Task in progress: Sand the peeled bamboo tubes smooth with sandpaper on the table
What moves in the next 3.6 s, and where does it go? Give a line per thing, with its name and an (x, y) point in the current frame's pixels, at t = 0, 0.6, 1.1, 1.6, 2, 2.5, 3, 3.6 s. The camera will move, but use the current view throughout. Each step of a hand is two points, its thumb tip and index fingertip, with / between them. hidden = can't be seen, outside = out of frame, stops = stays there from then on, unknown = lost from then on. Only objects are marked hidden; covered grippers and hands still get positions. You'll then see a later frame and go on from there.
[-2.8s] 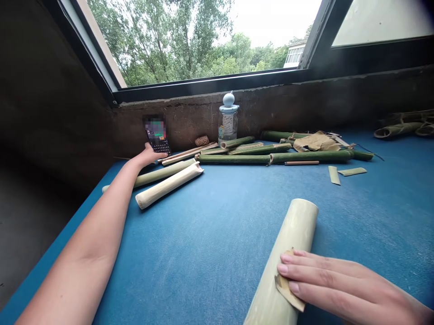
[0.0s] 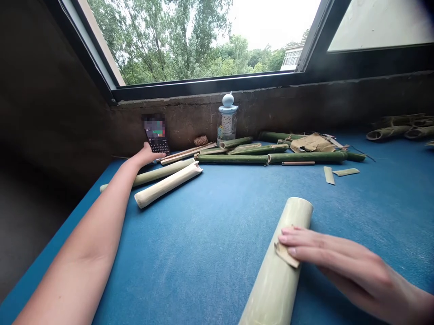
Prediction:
small folded tan sandpaper: (287, 254) (288, 245) (281, 256) (287, 259) (291, 236) (291, 238) (292, 232) (294, 223)
right hand: (316, 258)/(288, 253) (318, 255)/(290, 250) (311, 266)/(283, 256) (317, 262)/(288, 254) (314, 241)/(291, 235) (316, 245)/(293, 239) (317, 239)/(293, 235) (317, 236)/(293, 231)

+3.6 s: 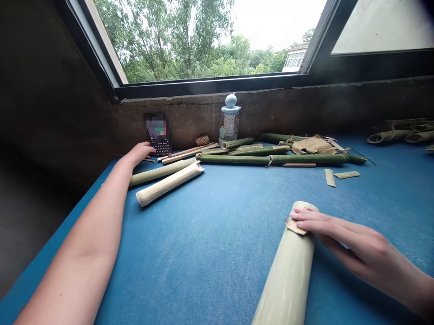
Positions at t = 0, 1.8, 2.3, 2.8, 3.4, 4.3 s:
small folded tan sandpaper: (296, 225) (298, 225) (299, 216) (290, 253) (293, 261) (295, 235)
right hand: (320, 238)/(296, 232) (319, 231)/(298, 226) (321, 241)/(296, 232) (323, 258)/(294, 248) (326, 262)/(295, 253) (320, 243)/(295, 237)

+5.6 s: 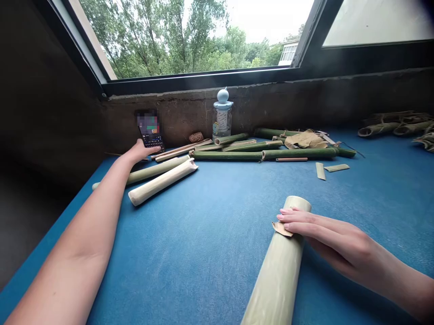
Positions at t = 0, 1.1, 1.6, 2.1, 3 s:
small folded tan sandpaper: (283, 227) (287, 217) (278, 237) (284, 220) (277, 256)
left hand: (160, 150)/(148, 140) (157, 148)/(148, 141) (153, 142)/(150, 141) unknown
right hand: (307, 234)/(283, 230) (308, 228)/(286, 225) (307, 242)/(281, 234) (307, 230)/(283, 224) (308, 249)/(280, 242)

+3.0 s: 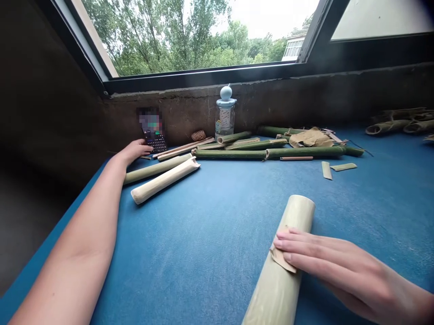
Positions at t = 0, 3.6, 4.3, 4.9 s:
small folded tan sandpaper: (283, 257) (294, 218) stops
left hand: (156, 150)/(155, 145) (159, 148)/(149, 139) (157, 148)/(153, 142) (148, 139)/(151, 138)
right hand: (315, 250)/(287, 243) (317, 227)/(293, 221) stops

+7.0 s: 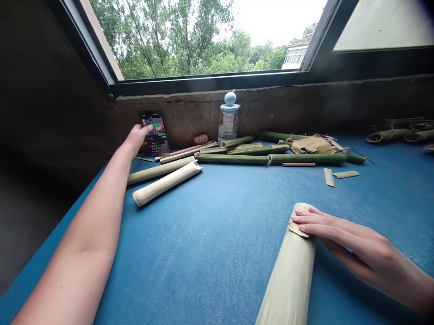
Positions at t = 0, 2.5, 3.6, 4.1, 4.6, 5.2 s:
small folded tan sandpaper: (299, 227) (306, 221) (317, 310) (315, 272) (338, 264) (320, 322)
wide peeled bamboo tube: (290, 276) hidden outside outside outside outside
left hand: (153, 127)/(151, 128) (156, 138)/(157, 143) unknown
right hand: (322, 236)/(298, 230) (327, 241)/(302, 232) (360, 309)/(332, 315) (347, 281)/(318, 279) (374, 298)/(330, 289) outside

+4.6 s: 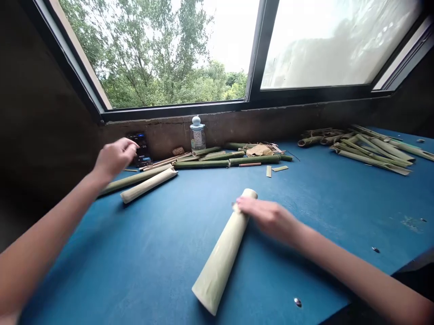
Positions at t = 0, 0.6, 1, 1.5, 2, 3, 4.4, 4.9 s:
small folded tan sandpaper: (237, 208) (225, 233) (232, 217) (230, 215) (219, 240) (233, 203) (218, 236) (239, 192)
wide peeled bamboo tube: (226, 249) (219, 246) (223, 247) (223, 248) (219, 241) (219, 241) (217, 246) (222, 249)
left hand: (137, 153)/(139, 153) (138, 169)/(144, 162) (142, 169)/(146, 160) (141, 169)/(144, 162) (137, 157)/(132, 142) (142, 165)/(143, 152) (128, 174)/(130, 176) (133, 177)/(133, 176)
right hand: (251, 220)/(232, 219) (244, 234)/(224, 235) (251, 216)/(234, 216) (245, 227)/(225, 223) (238, 238)/(220, 237) (244, 215)/(228, 214) (240, 218)/(224, 219) (248, 204)/(233, 204)

